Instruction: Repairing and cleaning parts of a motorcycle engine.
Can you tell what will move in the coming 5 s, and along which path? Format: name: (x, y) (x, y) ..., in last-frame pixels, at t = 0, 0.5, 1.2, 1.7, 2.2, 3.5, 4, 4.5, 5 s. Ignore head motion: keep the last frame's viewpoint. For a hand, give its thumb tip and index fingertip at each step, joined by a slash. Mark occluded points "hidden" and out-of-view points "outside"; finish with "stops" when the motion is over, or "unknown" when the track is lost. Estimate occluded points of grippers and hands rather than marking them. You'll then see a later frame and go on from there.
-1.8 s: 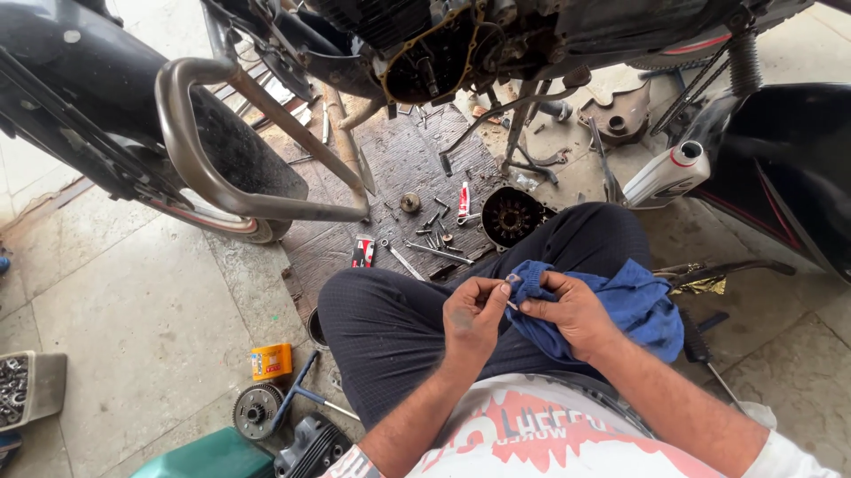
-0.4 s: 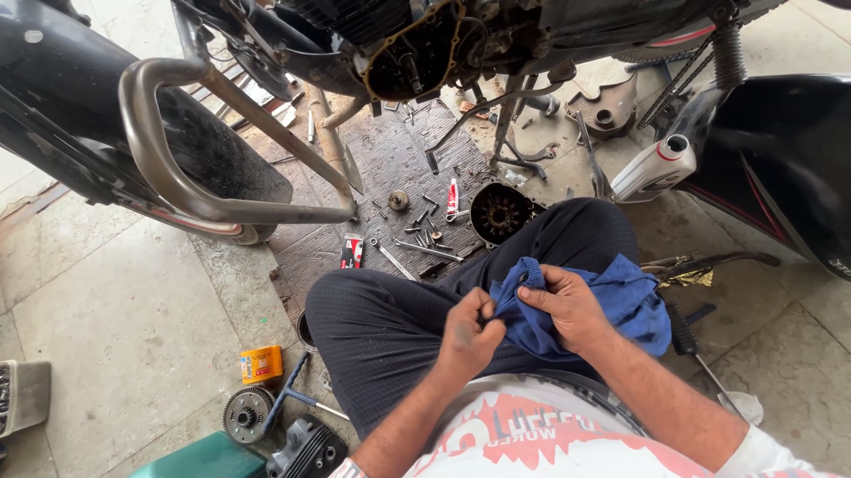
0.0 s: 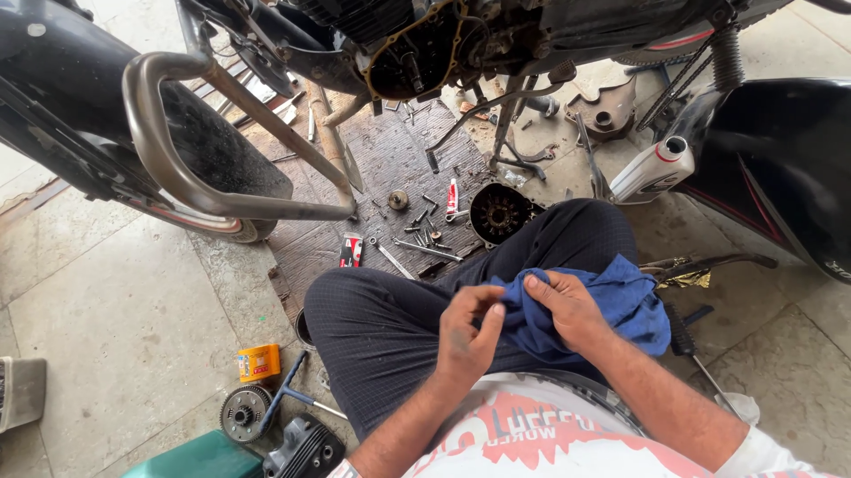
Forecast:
blue cloth rag: (612, 303) (610, 303) (602, 300) (582, 315) (603, 309) (584, 308) (647, 306) (507, 304) (509, 304)
small oval gasket: hidden hidden (502, 289) (475, 281) (545, 274) (603, 231) stops
silver cam chain tensioner: hidden hidden hidden hidden hidden (430, 231) (495, 276) (484, 289) (440, 284)
left hand: (497, 307)/(494, 291) (512, 308)/(501, 303) (489, 298)/(487, 303) (466, 291)/(469, 294) (448, 273)/(449, 264) (416, 218)/(432, 222) (477, 266)/(493, 258) (492, 299)/(492, 284) (443, 286)/(441, 276)
right hand: (532, 279)/(525, 299) (521, 290)/(520, 285) (530, 280)/(525, 292) (604, 279)/(639, 256) (534, 277)/(527, 271) (639, 324)/(647, 310) (718, 303)/(696, 278) (501, 323)/(507, 288) (471, 319)/(473, 300)

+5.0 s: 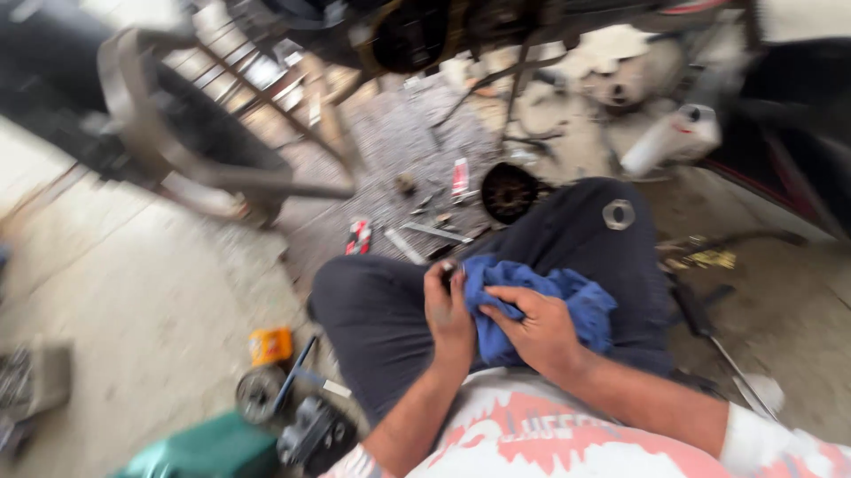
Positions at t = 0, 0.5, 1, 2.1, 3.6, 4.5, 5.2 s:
blue cloth rag: (525, 295) (498, 311) (478, 327) (492, 328) (498, 222) (437, 176) (428, 184)
silver cam chain tensioner: (452, 274) (424, 292) (438, 295) (456, 317) (463, 179) (381, 107) (371, 125)
left hand: (455, 275)/(452, 265) (405, 291)/(417, 278) (445, 307)/(432, 288) (462, 318)/(470, 307) (465, 182)/(450, 175) (379, 104)/(395, 95) (375, 123)/(389, 114)
right hand: (486, 310)/(487, 290) (516, 276)/(506, 257) (468, 290)/(470, 287) (478, 322)/(487, 307) (512, 134)/(501, 132) (418, 117)/(423, 111) (411, 119)/(420, 120)

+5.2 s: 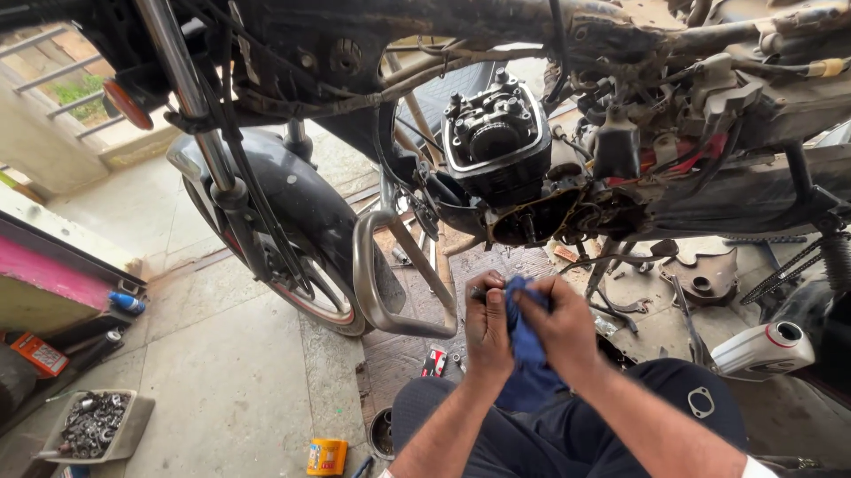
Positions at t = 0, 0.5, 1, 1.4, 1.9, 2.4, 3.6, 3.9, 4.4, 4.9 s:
blue cloth rag: (527, 348) (526, 351) (560, 342) (537, 356) (535, 361) (539, 361) (537, 366) (534, 364) (536, 351) (544, 359)
silver cam chain tensioner: (489, 293) (486, 299) (501, 315) (494, 313) (493, 313) (495, 318) (510, 314) stops
left hand: (494, 294)/(503, 287) (496, 303)/(504, 294) (476, 309)/(498, 302) (502, 318)/(507, 310) (501, 317)/(508, 308) (506, 320)/(511, 313) (493, 308)/(503, 307) (499, 310)/(503, 308) (506, 313)/(507, 308) (507, 316)/(508, 310)
right hand: (519, 294)/(525, 295) (516, 299)/(526, 297) (578, 278)/(572, 281) (527, 316)/(528, 311) (526, 316)/(530, 310) (523, 313)/(526, 309) (523, 352)/(522, 332) (527, 355)/(527, 336) (535, 348)/(535, 330) (536, 341)/(535, 320)

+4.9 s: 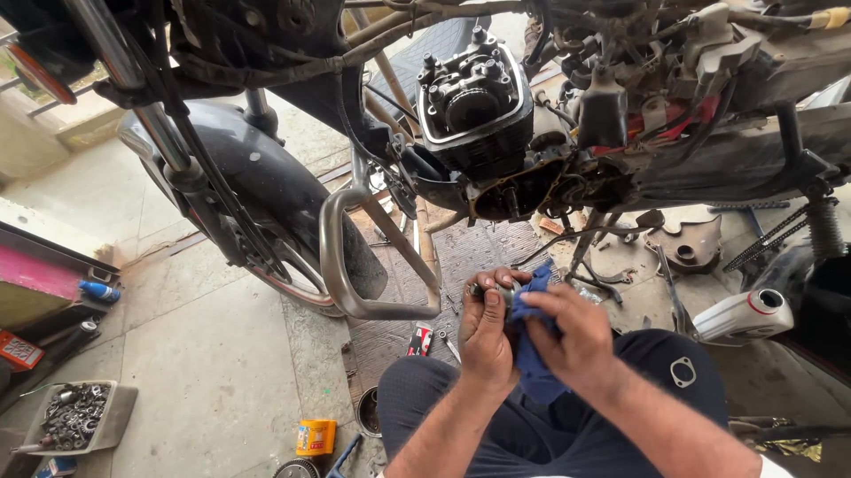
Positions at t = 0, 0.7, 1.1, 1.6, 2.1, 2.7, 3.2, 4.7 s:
blue cloth rag: (535, 339) (529, 344) (526, 336) (538, 351) (540, 347) (539, 348) (532, 359) (533, 321)
silver cam chain tensioner: (500, 295) (505, 292) (503, 291) (506, 295) (502, 302) (498, 313) (496, 310) (575, 322)
left hand: (495, 295)/(497, 288) (498, 294)/(496, 286) (493, 292)/(495, 285) (495, 294)/(497, 290) (495, 299)/(497, 293) (479, 315)/(482, 311) (500, 324)/(511, 303) (548, 325)/(540, 301)
right hand: (526, 319)/(525, 299) (520, 332)/(521, 311) (520, 326)/(519, 308) (528, 318)/(527, 301) (532, 309)/(534, 294) (545, 288)/(531, 286) (512, 339)/(510, 284) (569, 353)/(560, 314)

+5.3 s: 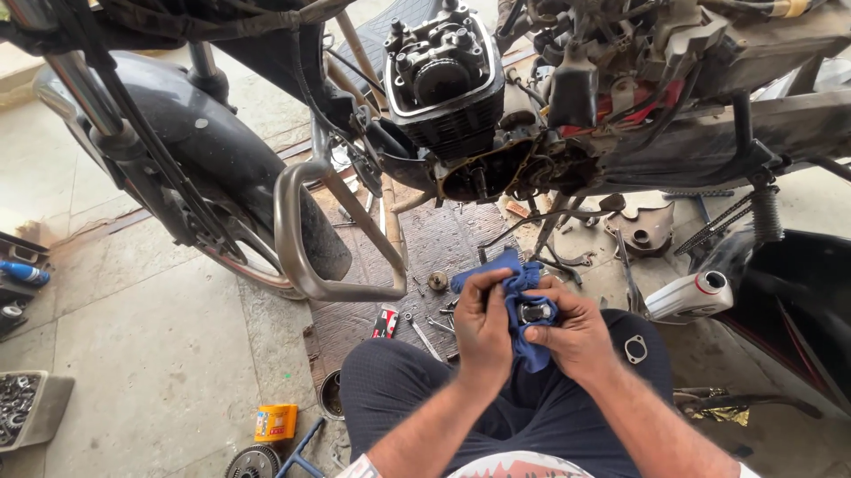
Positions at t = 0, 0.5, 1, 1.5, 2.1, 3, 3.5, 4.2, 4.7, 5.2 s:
blue cloth rag: (516, 305) (522, 298) (530, 312) (489, 319) (502, 330) (510, 356) (496, 348) (494, 388) (541, 400) (585, 439)
silver cam chain tensioner: (536, 311) (529, 304) (514, 304) (489, 290) (493, 303) (499, 323) (481, 335) (469, 378) (490, 404) (462, 353)
left hand: (498, 290)/(505, 278) (502, 311)/(509, 277) (508, 319)/(495, 292) (496, 331)/(477, 298) (498, 328)/(489, 307) (487, 331)/(488, 298) (459, 306)/(472, 303) (456, 405)/(454, 371) (486, 416)/(491, 388) (455, 363)/(456, 335)
right hand: (530, 339)/(526, 302) (537, 318)/(525, 286) (544, 304)/(560, 253) (526, 318)/(524, 280) (511, 305)/(507, 292) (511, 315)/(514, 296) (499, 335)/(500, 313) (496, 368)/(496, 348) (558, 409)/(563, 392) (691, 462)/(691, 443)

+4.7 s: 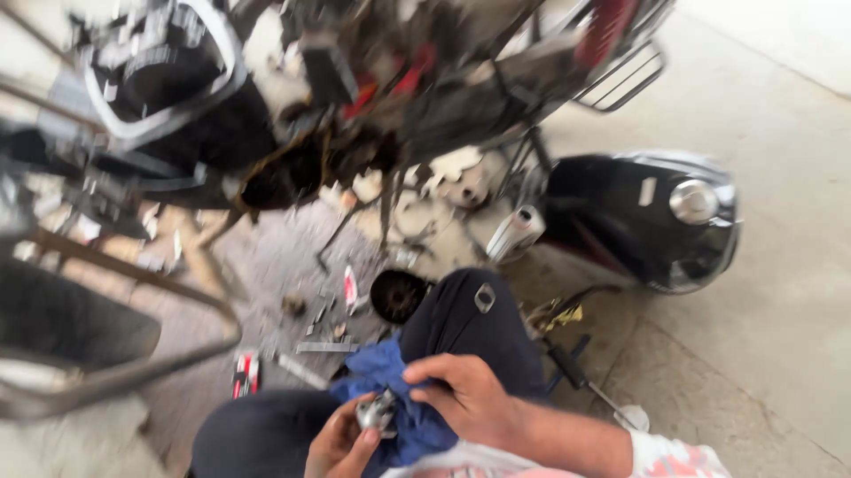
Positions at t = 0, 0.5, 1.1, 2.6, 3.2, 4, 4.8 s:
blue cloth rag: (399, 398) (464, 403) stops
small oval gasket: (485, 296) (485, 296) hidden (395, 391) hidden hidden hidden
silver cam chain tensioner: (376, 414) (322, 382) (309, 399) (375, 404) (363, 397) (386, 412) (264, 452)
left hand: (375, 429)/(373, 398) (316, 397)/(310, 366) (304, 414)/(300, 384) (379, 434)/(363, 387) (370, 420)/(348, 384) (390, 448)/(336, 405) (263, 463)/(253, 442)
right hand: (418, 398)/(416, 380) (545, 380)/(542, 361) (485, 293)/(494, 284) (397, 410)/(384, 390) (388, 412)/(374, 373) (400, 402)/(392, 404) (400, 371)/(400, 377)

